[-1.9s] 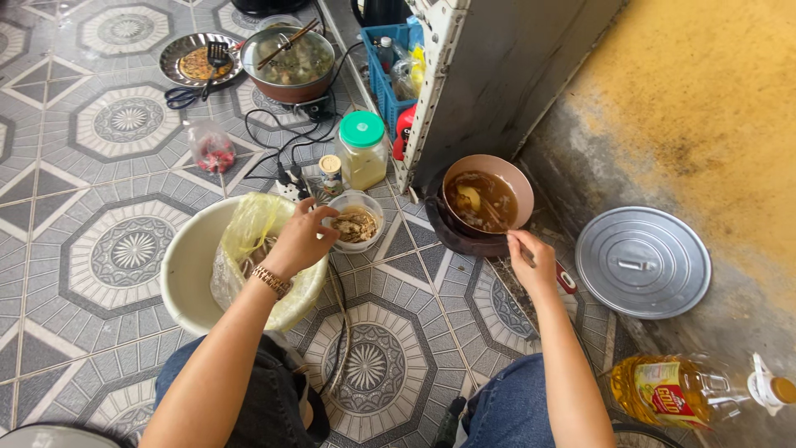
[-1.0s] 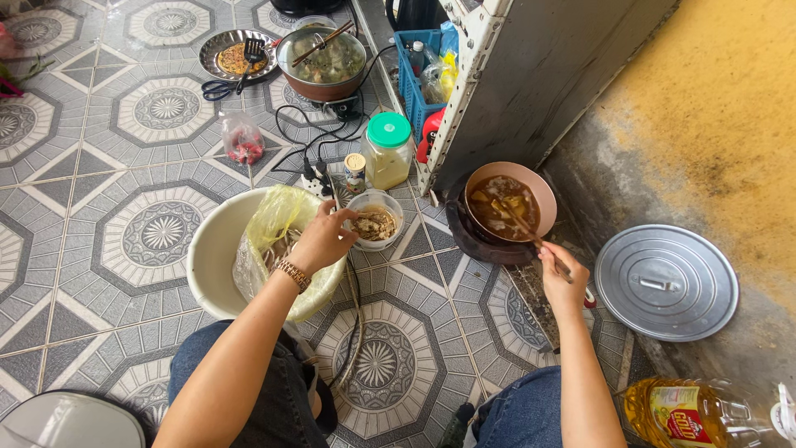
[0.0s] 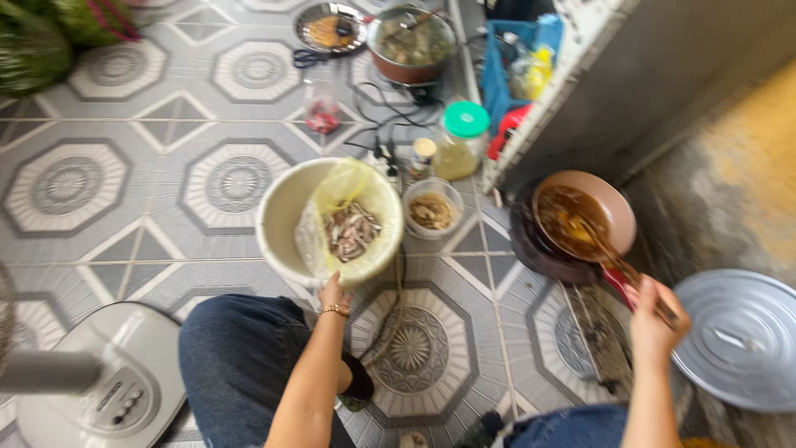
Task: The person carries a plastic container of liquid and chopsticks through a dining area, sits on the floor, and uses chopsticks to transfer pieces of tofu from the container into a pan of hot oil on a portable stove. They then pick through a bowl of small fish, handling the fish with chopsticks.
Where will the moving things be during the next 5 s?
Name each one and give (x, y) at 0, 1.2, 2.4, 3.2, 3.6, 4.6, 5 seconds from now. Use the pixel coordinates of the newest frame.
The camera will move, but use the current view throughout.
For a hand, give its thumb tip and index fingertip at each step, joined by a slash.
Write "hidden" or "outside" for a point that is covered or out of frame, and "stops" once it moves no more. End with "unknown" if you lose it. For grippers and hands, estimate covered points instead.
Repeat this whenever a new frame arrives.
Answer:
wooden chopsticks: (626, 270) (646, 276) (636, 295) (624, 283) (628, 279) (615, 260) (634, 274)
white plastic basin: (330, 221) (378, 270) (440, 297) (459, 305) stops
yellow plastic bag of small fish: (346, 224) (396, 273) (456, 296) (474, 302) stops
left hand: (339, 256)/(336, 271) (351, 314)/(347, 313) (436, 334)/(443, 341) (425, 286)/(432, 264) (460, 245)/(462, 220) (457, 235)/(460, 211) (451, 246)/(456, 221)
right hand: (649, 281)/(643, 277) (676, 286)/(663, 281) (649, 310)/(644, 307) (630, 292)/(629, 285) (647, 289)/(638, 286) (629, 260)/(624, 257) (650, 281)/(647, 275)

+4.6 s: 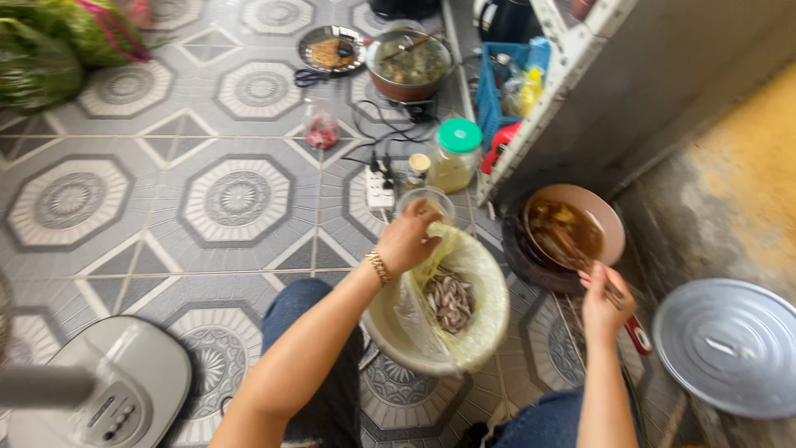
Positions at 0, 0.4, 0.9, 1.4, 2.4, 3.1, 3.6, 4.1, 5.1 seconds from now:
wooden chopsticks: (587, 264) (603, 277) (612, 277) (583, 273) (629, 297) (618, 293) (613, 295) (596, 288) (607, 287)
left hand: (437, 241)/(440, 218) (430, 251)/(435, 227) (411, 255)/(416, 229) (410, 258)/(414, 232) (386, 288)/(396, 263) (386, 289)/(396, 263) (387, 290)/(397, 264) stops
right hand: (599, 264)/(595, 261) (618, 283)/(616, 278) (622, 267)/(622, 261) (593, 276)/(592, 271) (636, 298)/(634, 296) (630, 294)/(628, 292) (621, 293)/(618, 290) (609, 293)/(606, 289) (608, 282)/(610, 278)

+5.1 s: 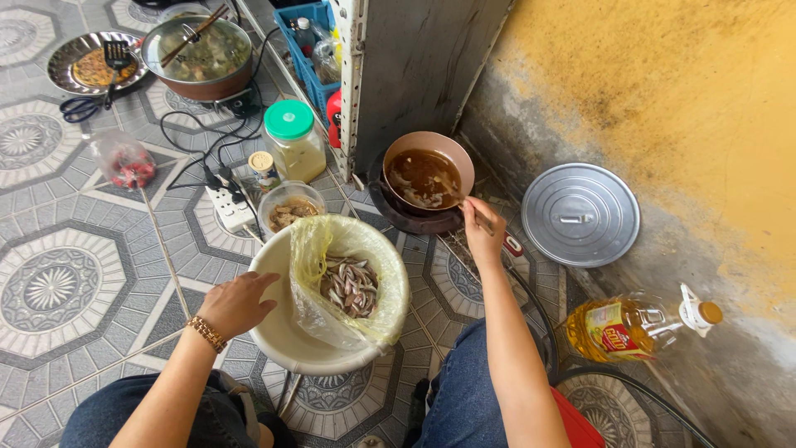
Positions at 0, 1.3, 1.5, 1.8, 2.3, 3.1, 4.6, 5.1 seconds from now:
wooden chopsticks: (468, 207) (497, 218) (497, 227) (484, 248) (482, 251) (404, 333) (381, 333) (393, 322)
left hand: (275, 306)/(277, 275) (280, 303)/(285, 274) (294, 300)/(302, 272) (306, 299)/(312, 270) (294, 301)/(300, 273) (327, 325)/(317, 336) (283, 309)/(275, 316) (292, 314)/(283, 318)
right hand: (467, 202)/(467, 198) (516, 224)/(509, 221) (524, 238)/(524, 238) (513, 259)/(508, 260) (514, 265)/(503, 260) (417, 349)/(414, 342) (390, 337)/(387, 331) (378, 314)/(375, 309)

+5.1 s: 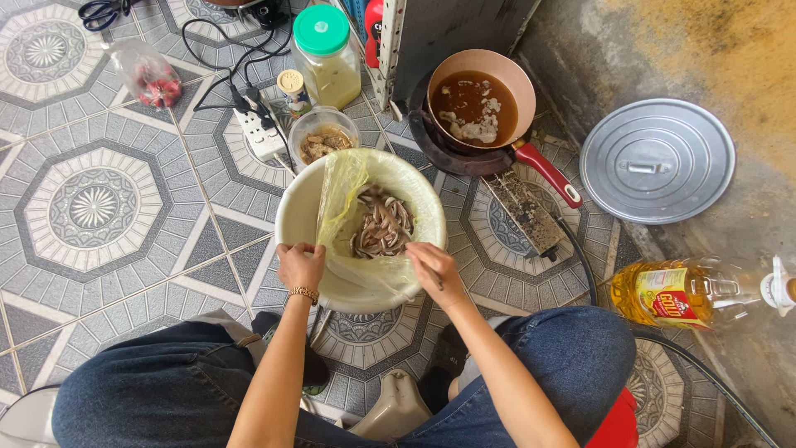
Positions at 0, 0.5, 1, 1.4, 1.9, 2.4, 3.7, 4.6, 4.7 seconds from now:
wooden chopsticks: (423, 261) (473, 238) (469, 246) (473, 241) (472, 250) (432, 262) (465, 222) stops
left hand: (321, 245)/(313, 249) (331, 222)/(319, 202) (340, 230)/(332, 202) (333, 227)/(326, 201) (327, 229)/(321, 202) (328, 230)/(325, 201) (332, 226)/(329, 196) stops
right hand: (408, 252)/(405, 247) (485, 240)/(481, 237) (488, 251)/(481, 254) (513, 244)/(499, 246) (488, 250)/(481, 251) (437, 273)/(437, 267) (493, 217)/(482, 221) (496, 218)/(484, 221) (503, 216)/(491, 220)

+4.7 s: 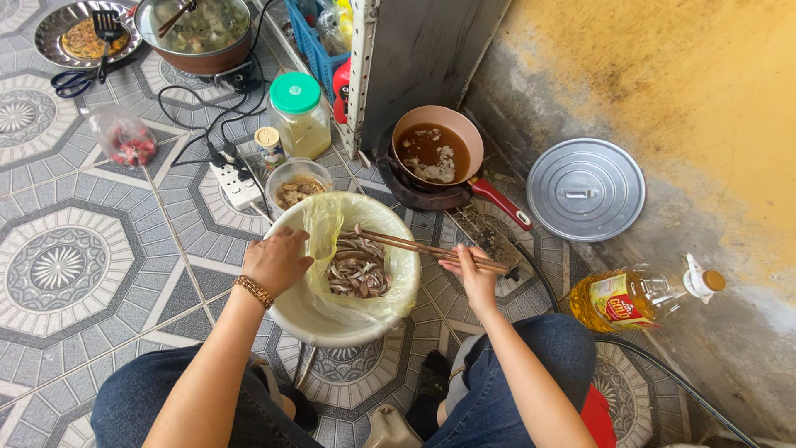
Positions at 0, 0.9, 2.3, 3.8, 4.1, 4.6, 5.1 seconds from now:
wooden chopsticks: (432, 250) (436, 248) (445, 239) (445, 239) (446, 240) (445, 246) (486, 212)
small silver fish: (358, 230) (354, 229) (352, 220) (351, 222) (352, 222) (356, 229) (388, 165)
left hand: (309, 261)/(304, 237) (307, 266)/(303, 240) (313, 241)/(308, 218) (310, 218)/(304, 213) (311, 217)/(305, 212) (307, 222)/(301, 216) (299, 229)/(295, 224)
right hand: (462, 245)/(453, 250) (476, 241)/(463, 248) (485, 230)/(469, 236) (486, 229)/(470, 236) (486, 229)/(470, 236) (484, 234)/(471, 240) (540, 217)/(523, 221)

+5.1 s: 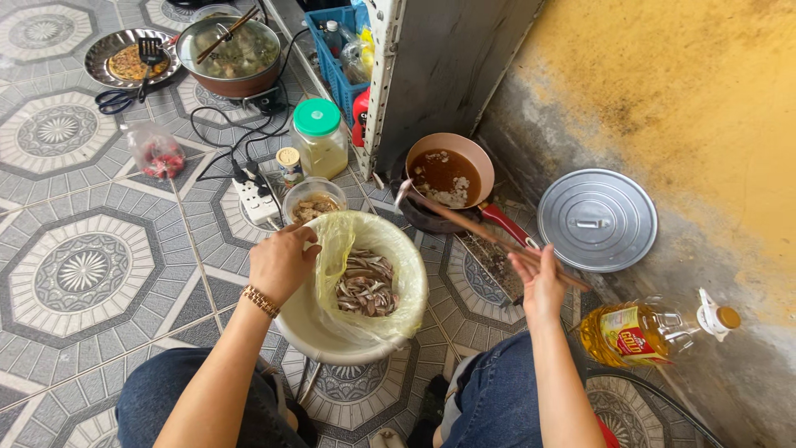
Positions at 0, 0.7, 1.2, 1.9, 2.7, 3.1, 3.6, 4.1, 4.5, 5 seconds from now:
wooden chopsticks: (498, 240) (483, 209) (461, 266) (402, 268) (445, 276) (441, 276) (493, 239) (490, 200) (484, 200) (486, 240)
small silver fish: (403, 190) (421, 177) stops
small silver fish: hidden hidden hidden hidden hidden hidden (406, 192) (438, 158) (431, 161) (431, 161)
left hand: (315, 248)/(312, 243) (303, 254)/(297, 249) (313, 256)/(309, 250) (307, 256)/(302, 249) (321, 254)/(316, 246) (315, 255)/(311, 248) (322, 258)/(316, 250) (318, 264)/(312, 257) (325, 262)/(319, 254) (323, 255)/(318, 247)
right hand: (551, 247)/(534, 250) (507, 206)/(496, 209) (495, 264)/(483, 267) (401, 257)/(399, 260) (472, 264)/(462, 270) (457, 263)/(449, 269) (541, 245)/(521, 247) (526, 198)/(514, 202) (510, 197)/(500, 201) (528, 249)/(515, 249)

